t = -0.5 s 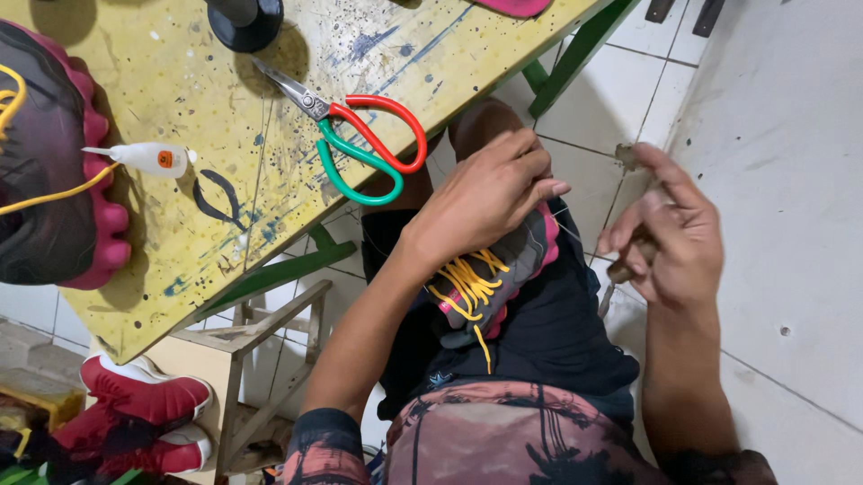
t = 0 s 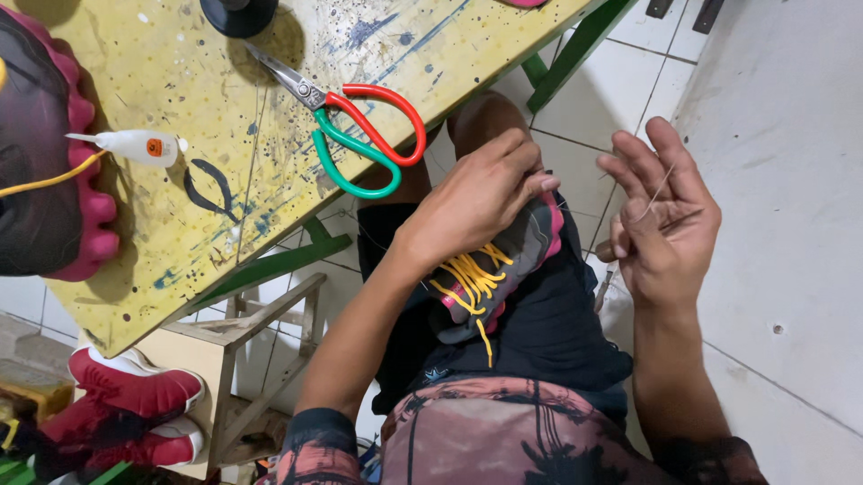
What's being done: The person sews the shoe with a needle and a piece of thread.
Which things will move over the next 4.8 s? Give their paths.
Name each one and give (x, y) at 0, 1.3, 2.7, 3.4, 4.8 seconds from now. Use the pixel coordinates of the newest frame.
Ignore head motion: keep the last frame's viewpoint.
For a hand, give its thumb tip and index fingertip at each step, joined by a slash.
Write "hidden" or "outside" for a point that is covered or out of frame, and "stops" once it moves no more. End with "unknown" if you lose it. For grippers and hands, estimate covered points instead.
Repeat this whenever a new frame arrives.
gray and pink shoe with yellow laces: (499, 264) (491, 298) (507, 275) (507, 273) (482, 253)
wooden-handled sewing awl needle: (610, 261) (599, 278) (567, 233) (615, 240) (578, 249)
thin sewing thread: (653, 197) (613, 168) (561, 211) (566, 196) (393, 311)
left hand: (555, 182)/(526, 183) (571, 220)/(566, 211) (552, 205)/(550, 205) (547, 205)/(547, 200) (326, 371)/(330, 356)
right hand: (629, 196)/(659, 130) (569, 202)/(605, 142) (571, 206)/(650, 170) (562, 210)/(586, 172) (547, 214)/(592, 233)

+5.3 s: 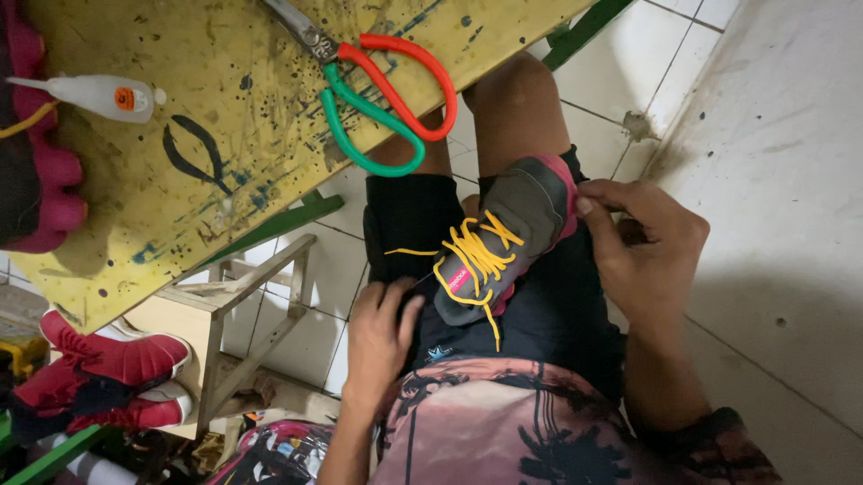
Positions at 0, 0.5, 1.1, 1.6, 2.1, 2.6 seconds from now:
wooden-handled sewing awl needle: (628, 233) hidden hidden (564, 248) stops
thin sewing thread: (419, 280) (403, 266) (396, 261) stops
left hand: (419, 299)/(412, 282) (446, 292)/(462, 311) (458, 291)/(458, 288) (474, 284)/(461, 293) (470, 288)/(454, 292) (476, 286)/(450, 294)
right hand: (587, 200)/(582, 196) (599, 210)/(593, 205) (585, 200)/(578, 211) (599, 209)/(595, 220) (589, 209)/(591, 217) (574, 204)/(574, 217)

